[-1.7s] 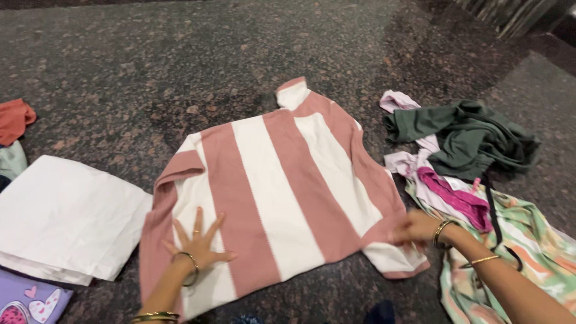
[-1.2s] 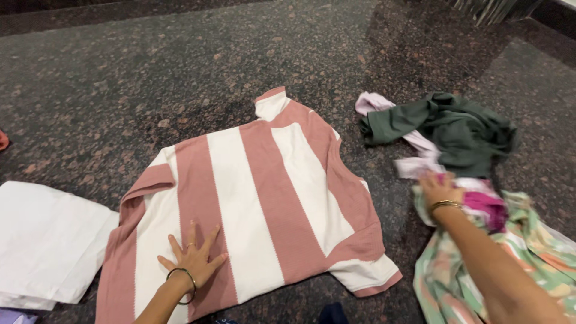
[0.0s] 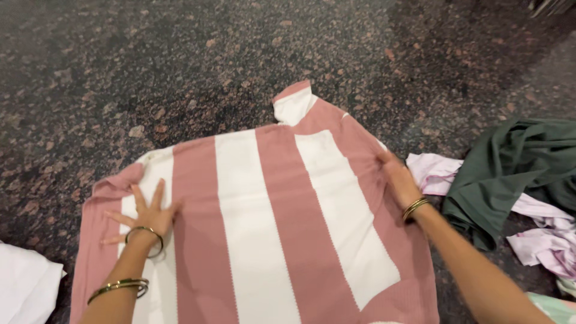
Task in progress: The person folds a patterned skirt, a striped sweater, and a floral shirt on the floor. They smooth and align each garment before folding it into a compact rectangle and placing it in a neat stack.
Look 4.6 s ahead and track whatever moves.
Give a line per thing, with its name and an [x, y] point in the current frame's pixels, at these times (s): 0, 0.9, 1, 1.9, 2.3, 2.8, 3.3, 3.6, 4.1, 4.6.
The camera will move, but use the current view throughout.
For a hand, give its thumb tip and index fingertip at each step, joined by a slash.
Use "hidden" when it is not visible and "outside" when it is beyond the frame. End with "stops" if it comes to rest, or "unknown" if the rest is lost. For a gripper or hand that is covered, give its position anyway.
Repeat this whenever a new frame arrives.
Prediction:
pink and white striped sweater: [256, 225] [246, 253] [247, 261] [258, 276] [253, 253] [258, 255] [258, 278] [254, 290] [265, 264] [254, 273]
left hand: [182, 203]/[161, 184] outside/[232, 298] outside outside [77, 310]/[89, 316] outside outside outside/[148, 323] [290, 282]/[307, 265] [337, 248]/[337, 233]
right hand: [381, 171]/[384, 152] outside/[327, 285] outside/[337, 290] outside/[423, 313] [412, 231]/[425, 223] [432, 263]/[450, 272] [451, 288]/[468, 276] [390, 263]/[381, 237] [388, 245]/[379, 220] [399, 232]/[400, 220]

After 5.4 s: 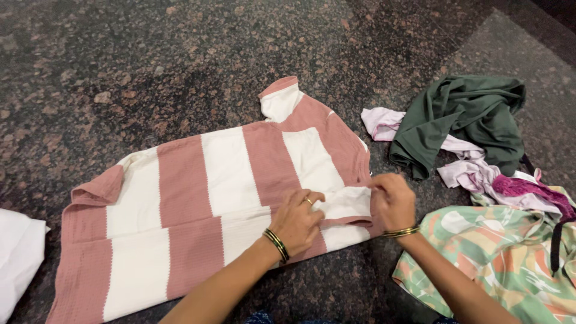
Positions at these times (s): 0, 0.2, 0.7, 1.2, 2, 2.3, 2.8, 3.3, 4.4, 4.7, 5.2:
pink and white striped sweater: [234, 207] [237, 202] [254, 201] [251, 195] [247, 207] [251, 216] [257, 219] [264, 218] stops
left hand: [315, 224]/[317, 219] [318, 243]/[324, 211] [190, 203]/[174, 181] [154, 161]/[140, 139] [125, 186]/[133, 177] [133, 231]/[145, 213] [126, 240]/[142, 220] [182, 215]/[165, 186] [233, 207]/[225, 180] stops
right hand: [378, 191]/[370, 184] [336, 216]/[335, 187] [353, 199]/[354, 189] [285, 128]/[270, 120] [348, 169]/[337, 155] [336, 221]/[342, 204] [374, 160]/[375, 154] [319, 183]/[324, 157] [259, 170]/[273, 162] [257, 160]/[274, 162] [257, 167]/[276, 158]

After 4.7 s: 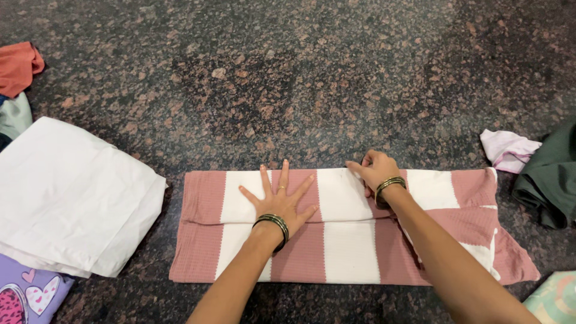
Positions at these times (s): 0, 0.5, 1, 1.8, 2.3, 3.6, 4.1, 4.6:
pink and white striped sweater: [344, 225] [344, 224] [346, 224] [314, 227] [316, 228] [312, 224] [320, 227] [341, 221]
left hand: [317, 207]/[312, 177] [317, 209]/[312, 177] [318, 208]/[312, 176] [383, 253]/[410, 238] [404, 224]/[399, 214] [386, 203]/[372, 196] [376, 221]/[364, 199] [206, 218]/[164, 229]
right hand: [347, 163]/[364, 169] [343, 170]/[365, 165] [365, 163]/[371, 165] [467, 259]/[479, 266] [502, 215]/[493, 210] [443, 213]/[456, 216] [385, 219]/[406, 190] [380, 204]/[397, 174]

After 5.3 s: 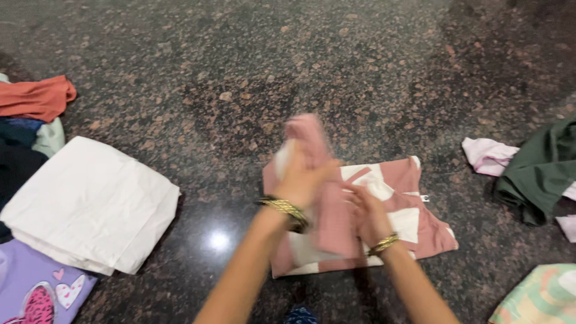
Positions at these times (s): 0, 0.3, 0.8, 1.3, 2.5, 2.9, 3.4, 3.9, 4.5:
pink and white striped sweater: [347, 216] [353, 215] [360, 214] [363, 212] [336, 188] [329, 188] [329, 195] [332, 209] [328, 205]
left hand: [335, 162]/[319, 148] [340, 215]/[332, 199] [339, 241]/[334, 197] [346, 246]/[346, 207] [299, 208]/[287, 196] [284, 217]/[275, 204] [282, 205]/[272, 210] [277, 225]/[292, 207] [341, 258]/[323, 197]
right hand: [360, 185]/[343, 182] [396, 199]/[384, 197] [413, 194]/[417, 186] [366, 205]/[376, 181] [362, 217]/[368, 209] [362, 214]/[379, 202] [376, 208]/[381, 215] [356, 237]/[359, 218] [331, 173]/[341, 152]

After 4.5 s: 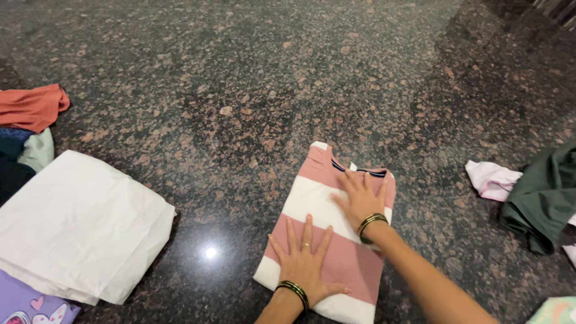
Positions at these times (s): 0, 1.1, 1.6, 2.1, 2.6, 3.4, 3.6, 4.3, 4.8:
pink and white striped sweater: [331, 232] [340, 230] [327, 231] [257, 282] [283, 252] [215, 120] [192, 140] [166, 137] [166, 137]
left hand: [346, 293]/[326, 225] [323, 252]/[291, 212] [282, 264]/[265, 250] outside/[198, 308] [199, 274]/[222, 259] [143, 127]/[137, 117] [150, 175]/[138, 156] [196, 198]/[193, 177] [404, 265]/[411, 227]
right hand: [334, 198]/[344, 175] [358, 248]/[390, 231] [350, 250]/[343, 240] [300, 271]/[291, 269] [324, 266]/[317, 253] [241, 153]/[245, 141] [231, 167]/[248, 145] [240, 226]/[230, 198] [519, 315]/[514, 274]

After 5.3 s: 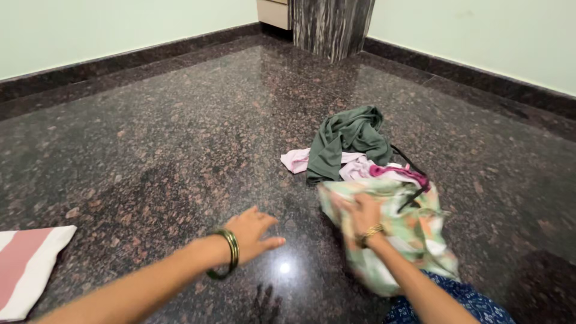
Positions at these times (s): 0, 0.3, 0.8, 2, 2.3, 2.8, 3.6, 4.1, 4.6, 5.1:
green and orange floral shirt: [396, 234] [278, 260] [274, 259] [188, 239] [157, 246] [142, 272] [159, 240] [159, 245] [201, 291] [178, 245]
light grey garment: hidden [333, 286] [333, 286] [343, 274] outside stops
left hand: [281, 244]/[274, 222] [236, 223]/[233, 201] [248, 271]/[242, 258] [178, 202]/[196, 196] [134, 196]/[171, 185] [156, 186]/[188, 193] [118, 195]/[126, 200] [168, 152]/[181, 152] [219, 220]/[217, 203] [266, 227]/[282, 210]
right hand: [346, 205]/[357, 211] [297, 235]/[301, 204] [310, 265]/[312, 256] [292, 217]/[293, 199] [227, 202]/[213, 196] [185, 205]/[194, 165] [269, 170]/[264, 173] [190, 220]/[208, 182] [230, 193]/[218, 196] [233, 210]/[230, 197]

